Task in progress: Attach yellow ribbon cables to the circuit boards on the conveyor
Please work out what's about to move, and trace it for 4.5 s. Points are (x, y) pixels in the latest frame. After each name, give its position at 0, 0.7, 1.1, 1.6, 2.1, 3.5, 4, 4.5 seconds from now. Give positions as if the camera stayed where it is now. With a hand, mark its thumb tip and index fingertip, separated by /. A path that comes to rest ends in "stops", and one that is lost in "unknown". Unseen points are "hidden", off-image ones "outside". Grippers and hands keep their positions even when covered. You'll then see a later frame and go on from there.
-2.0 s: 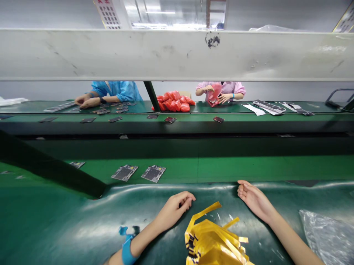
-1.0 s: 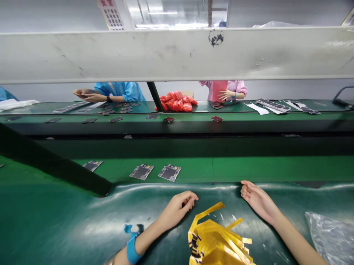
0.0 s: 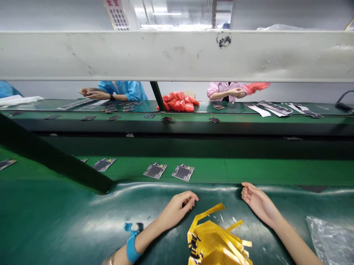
dark circuit board: (155, 171) (155, 171) (155, 171) (155, 171) (182, 175) (215, 260) outside outside
yellow ribbon cable: hidden hidden hidden hidden hidden (237, 254) outside outside
left hand: (194, 199)/(198, 202) (195, 199)/(198, 200) (185, 188)/(188, 187) (182, 182)/(186, 182) (181, 177)/(185, 158) (227, 263)/(213, 263) (227, 253)/(222, 249) outside
right hand: (249, 188)/(244, 184) (228, 200)/(225, 200) (191, 237)/(191, 243) (203, 229)/(204, 235) (214, 226)/(216, 232) (236, 240)/(234, 241) (244, 257)/(247, 264) outside

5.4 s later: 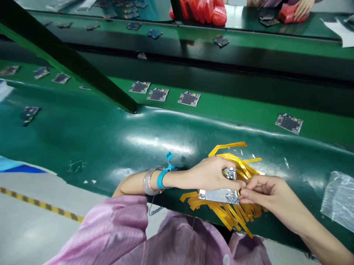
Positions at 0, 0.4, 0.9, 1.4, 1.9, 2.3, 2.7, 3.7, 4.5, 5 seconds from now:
dark circuit board: (220, 188) (224, 173) (263, 95) stops
yellow ribbon cable: (262, 203) (259, 189) (276, 107) (296, 112) stops
dark circuit board: (158, 94) (158, 94) (170, 96) (192, 91) (218, 152) (242, 164) (247, 166) (232, 183) (230, 179) (229, 154)
yellow ribbon cable: hidden hidden hidden hidden (247, 145) (263, 163) (263, 171) (267, 197) (267, 197) (260, 172)
left hand: (246, 185)/(226, 181) (240, 151)/(232, 159) (177, 103)/(178, 83) (198, 101)/(191, 92) (232, 153)/(220, 146) (252, 175)/(236, 163) (255, 169)/(241, 165) (244, 185)/(238, 181) (245, 179)/(235, 175) (217, 109)/(215, 100)
right hand: (242, 193)/(246, 197) (236, 171)/(235, 172) (276, 106)/(279, 106) (226, 157)/(226, 158) (248, 150)/(246, 150) (248, 165)/(249, 166) (254, 172)/(250, 171) (250, 182)/(254, 188) (249, 177)/(246, 182) (239, 157)/(240, 159)

